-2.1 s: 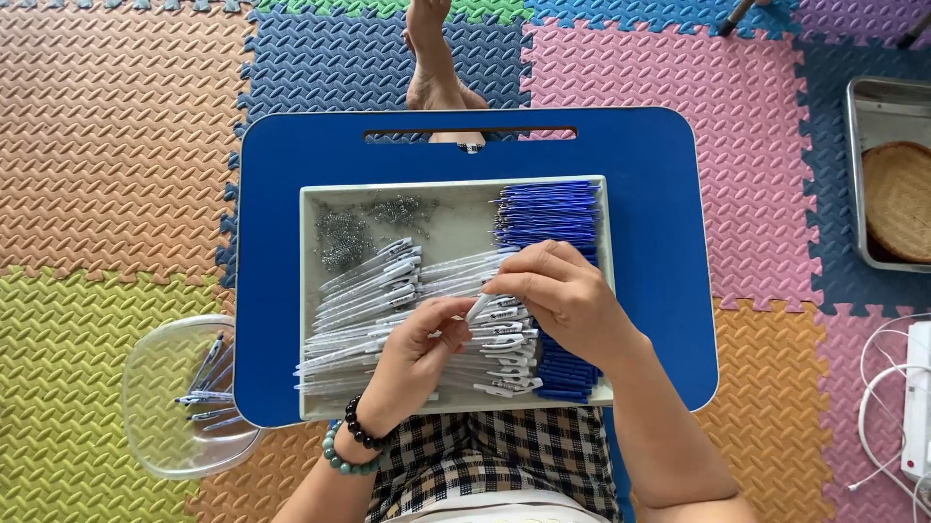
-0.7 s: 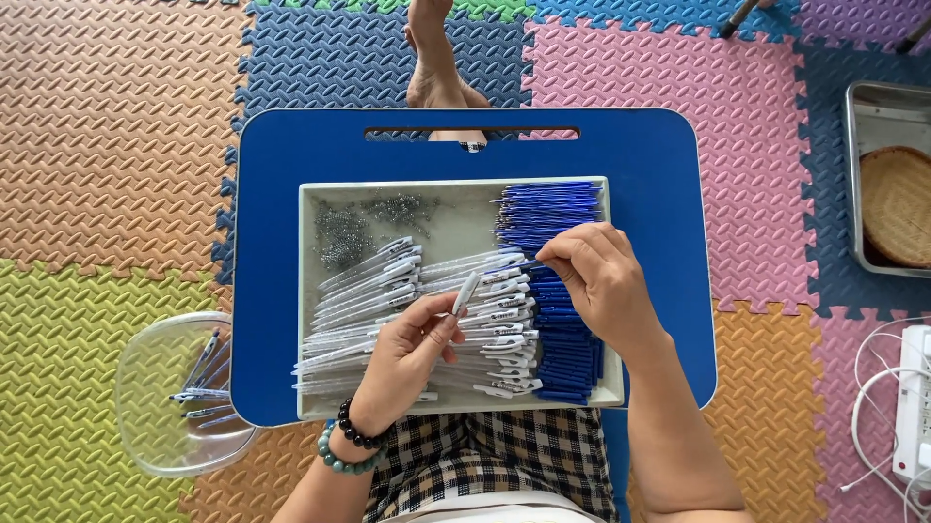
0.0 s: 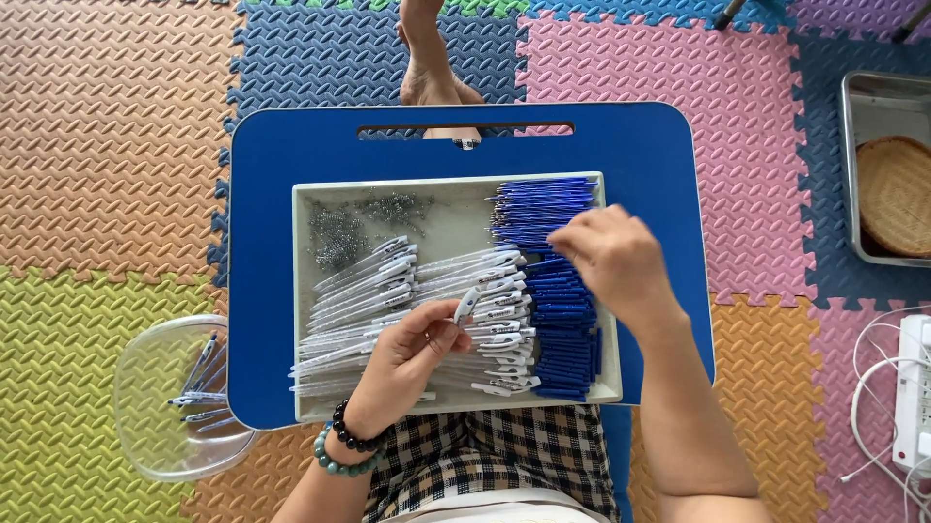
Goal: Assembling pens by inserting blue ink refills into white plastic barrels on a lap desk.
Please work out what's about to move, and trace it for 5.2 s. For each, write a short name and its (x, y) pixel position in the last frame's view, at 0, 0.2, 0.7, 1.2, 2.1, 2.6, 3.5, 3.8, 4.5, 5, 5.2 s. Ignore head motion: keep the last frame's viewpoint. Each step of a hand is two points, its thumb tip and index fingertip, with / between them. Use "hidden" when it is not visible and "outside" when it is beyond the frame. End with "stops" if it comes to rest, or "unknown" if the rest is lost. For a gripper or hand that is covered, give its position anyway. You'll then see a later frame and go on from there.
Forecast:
white pen barrel: hidden hidden hidden hidden hidden hidden hidden (359, 306) (406, 299) (423, 307) (426, 304)
blue pen plunger: hidden (540, 265) (505, 277) (506, 268) (487, 280) (467, 270) hidden hidden hidden hidden hidden
small metal spring: hidden hidden hidden hidden hidden hidden (448, 204) (457, 224) hidden hidden hidden
left hand: (450, 325)/(467, 303) (447, 324)/(462, 301) (453, 326)/(468, 300) (471, 332)/(483, 306) (465, 327)/(477, 303) (442, 326)/(452, 301) (376, 309)/(378, 295) (376, 306)/(373, 294) (414, 300)/(412, 280) (438, 310)/(435, 288) (440, 310)/(437, 289)
right hand: (553, 242)/(554, 241) (546, 261)/(550, 260) (523, 275)/(514, 272) (511, 263)/(514, 245) (492, 271)/(489, 270) (478, 268)/(470, 261) (460, 208)/(464, 211) (476, 235)/(463, 226) (459, 278)/(449, 277) (551, 228)/(538, 221) (550, 226)/(549, 225)

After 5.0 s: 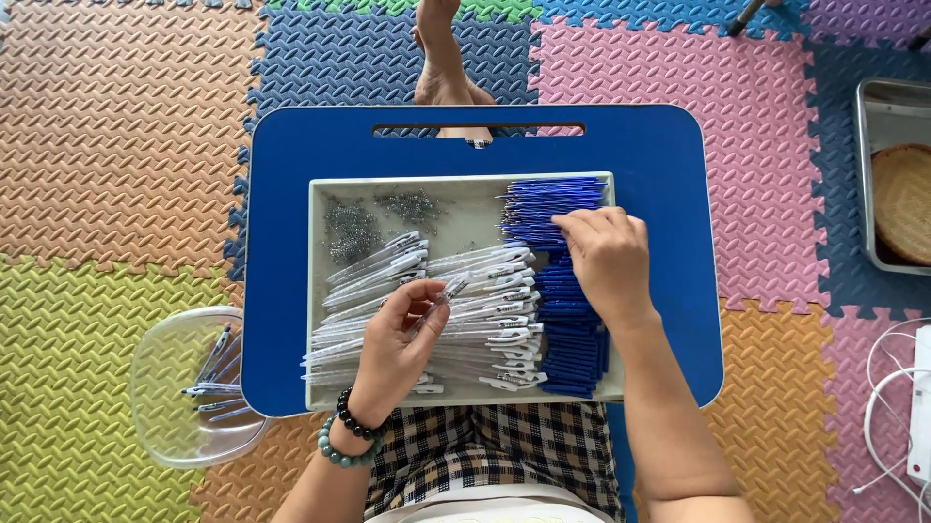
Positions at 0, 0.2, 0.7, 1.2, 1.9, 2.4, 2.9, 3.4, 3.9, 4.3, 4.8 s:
white pen barrel: (435, 304) (438, 301) (440, 297) (456, 303) (458, 304) (464, 302) stops
blue ink refill: hidden hidden (515, 255) (502, 274) hidden hidden hidden hidden hidden hidden hidden
blue pen plunger: hidden hidden hidden hidden hidden (524, 264) (522, 270) (514, 265) (503, 274) (494, 274) hidden
left hand: (449, 307)/(447, 285) (451, 307)/(449, 286) (451, 304)/(446, 285) (466, 306)/(466, 287) (464, 324)/(456, 295) (464, 308)/(465, 293) (469, 315)/(474, 301) (469, 314)/(474, 299) stops
right hand: (562, 230)/(549, 223) (561, 229)/(560, 228) (540, 249)/(533, 247) (558, 249)/(535, 249) (572, 283)/(575, 279) (551, 270)/(542, 263) (537, 261)/(531, 254) (529, 253)/(523, 242) (511, 264)/(510, 257) (502, 267)/(497, 273) (497, 265)/(501, 285)

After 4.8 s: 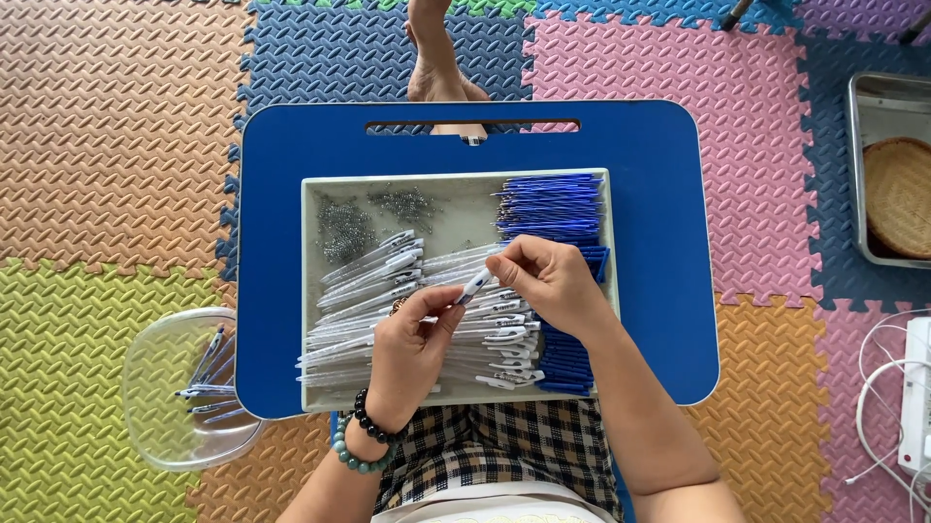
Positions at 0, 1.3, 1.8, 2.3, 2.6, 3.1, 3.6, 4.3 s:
white pen barrel: (461, 299) (200, 305) hidden hidden hidden hidden hidden hidden
white pen barrel: hidden hidden (344, 279) (376, 266) (448, 285) (457, 288) (445, 290) (452, 293)
small metal spring: hidden hidden hidden (458, 217) (465, 242) hidden hidden hidden
left hand: (459, 309)/(463, 291) (209, 318)/(198, 302) (352, 283)/(355, 270) (386, 266)/(391, 253) (441, 291)/(447, 276) (447, 296)/(456, 283) (442, 299)/(449, 282) (447, 303)/(456, 274)
right hand: (492, 261)/(496, 280) (487, 231)/(486, 228) (461, 227)/(469, 234) (458, 224)/(446, 212) (467, 247)/(471, 226) (483, 261)/(487, 246) (570, 408)/(557, 410) (559, 430)/(555, 422)

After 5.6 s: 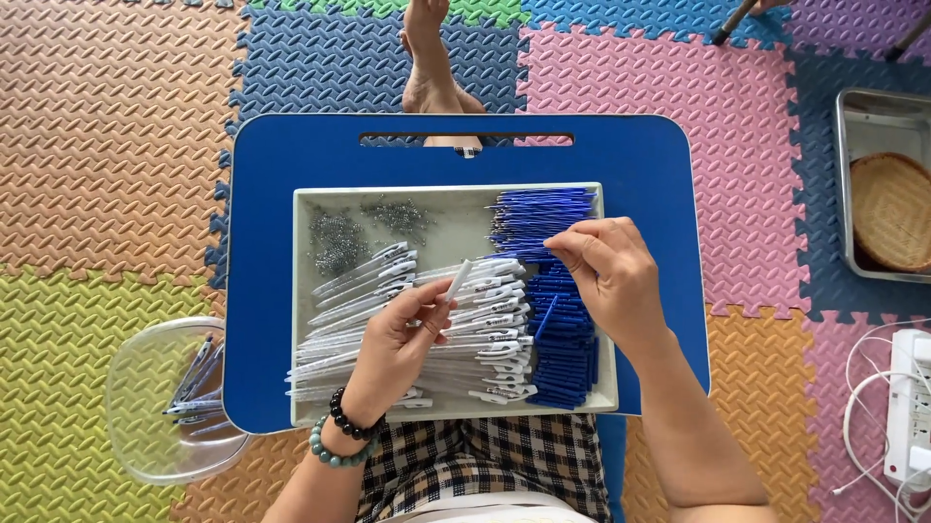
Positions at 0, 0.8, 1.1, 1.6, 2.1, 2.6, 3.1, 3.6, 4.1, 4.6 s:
white pen barrel: (448, 295) (457, 310) (444, 306) (468, 320) (468, 323) (465, 321) (461, 327) (459, 328) stops
blue ink refill: (529, 250) (471, 295) hidden hidden hidden hidden hidden hidden hidden hidden
blue pen plunger: (547, 317) (547, 317) (543, 323) (515, 256) (510, 261) (496, 263) (486, 275) hidden hidden hidden
left hand: (445, 306)/(453, 276) (450, 320)/(467, 295) (439, 310)/(450, 285) (466, 326)/(477, 300) (464, 330)/(474, 302) (460, 327)/(472, 301) (457, 327)/(469, 304) (457, 327)/(469, 304) (458, 331)/(470, 309) (459, 336)/(470, 311)
right hand: (553, 245)/(548, 243) (547, 272)/(537, 246) (546, 323)/(545, 319) (518, 263)/(525, 231) (514, 254)/(519, 228) (509, 250)/(503, 241) (492, 262)/(491, 262) (486, 271)/(490, 276) stops

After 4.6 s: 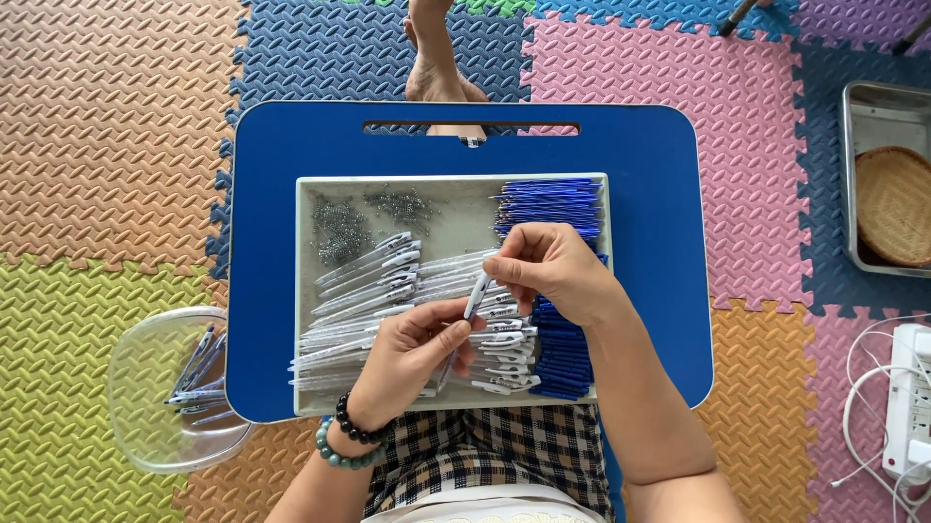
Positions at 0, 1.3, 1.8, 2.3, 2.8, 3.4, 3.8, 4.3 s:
white pen barrel: (464, 324) (181, 328) hidden hidden hidden hidden hidden hidden
white pen barrel: hidden hidden (364, 299) (389, 278) (459, 306) (460, 309) (444, 310) (442, 306)
left hand: (466, 326)/(476, 301) (187, 342)/(178, 328) (373, 306)/(373, 295) (390, 289)/(389, 263) (462, 315)/(461, 281) (464, 316)/(461, 282) (456, 307)/(450, 269) (447, 304)/(452, 275)
right hand: (492, 268)/(502, 270) (487, 231)/(484, 230) (478, 230)/(475, 236) (464, 222)/(467, 222) (473, 263)/(473, 243) (527, 251)/(522, 238) (561, 236)/(561, 234) (541, 243)/(531, 242)

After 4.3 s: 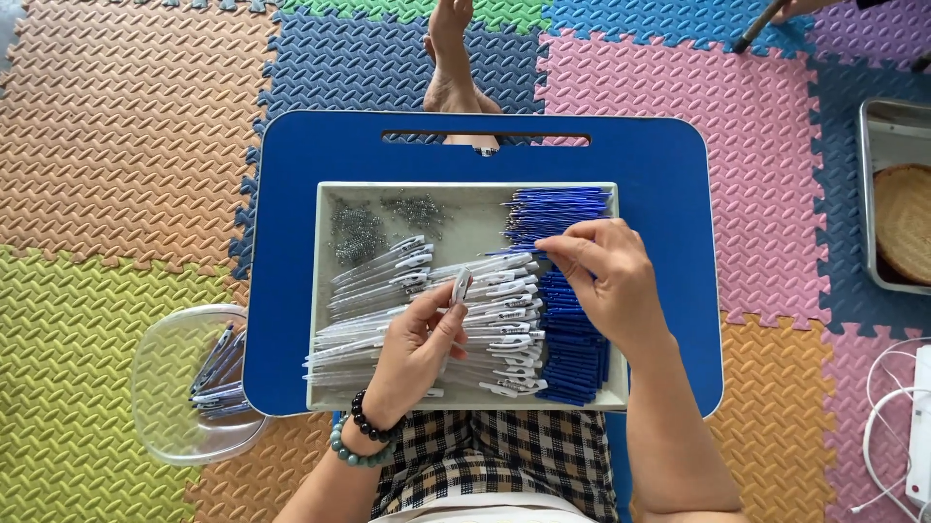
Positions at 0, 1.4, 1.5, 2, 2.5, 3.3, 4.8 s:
white pen barrel: (452, 311) (470, 324) (474, 324) (484, 334) (479, 331) (478, 335) (474, 338)
blue ink refill: (524, 247) (470, 316) (474, 318) hidden hidden hidden hidden
blue pen plunger: hidden hidden hidden (583, 248) (549, 277) (497, 276) hidden
left hand: (457, 309)/(463, 281) (480, 330)/(469, 264) (482, 331)/(465, 257) (497, 334)/(489, 270) (493, 336)/(485, 269) (488, 344)/(493, 301) (481, 337)/(484, 301)
right hand: (549, 250)/(539, 250) (580, 256)/(571, 239) (583, 262)/(574, 244) (583, 253)/(583, 242) (531, 287)/(536, 274) (502, 266)/(502, 249) (485, 286)/(504, 293)

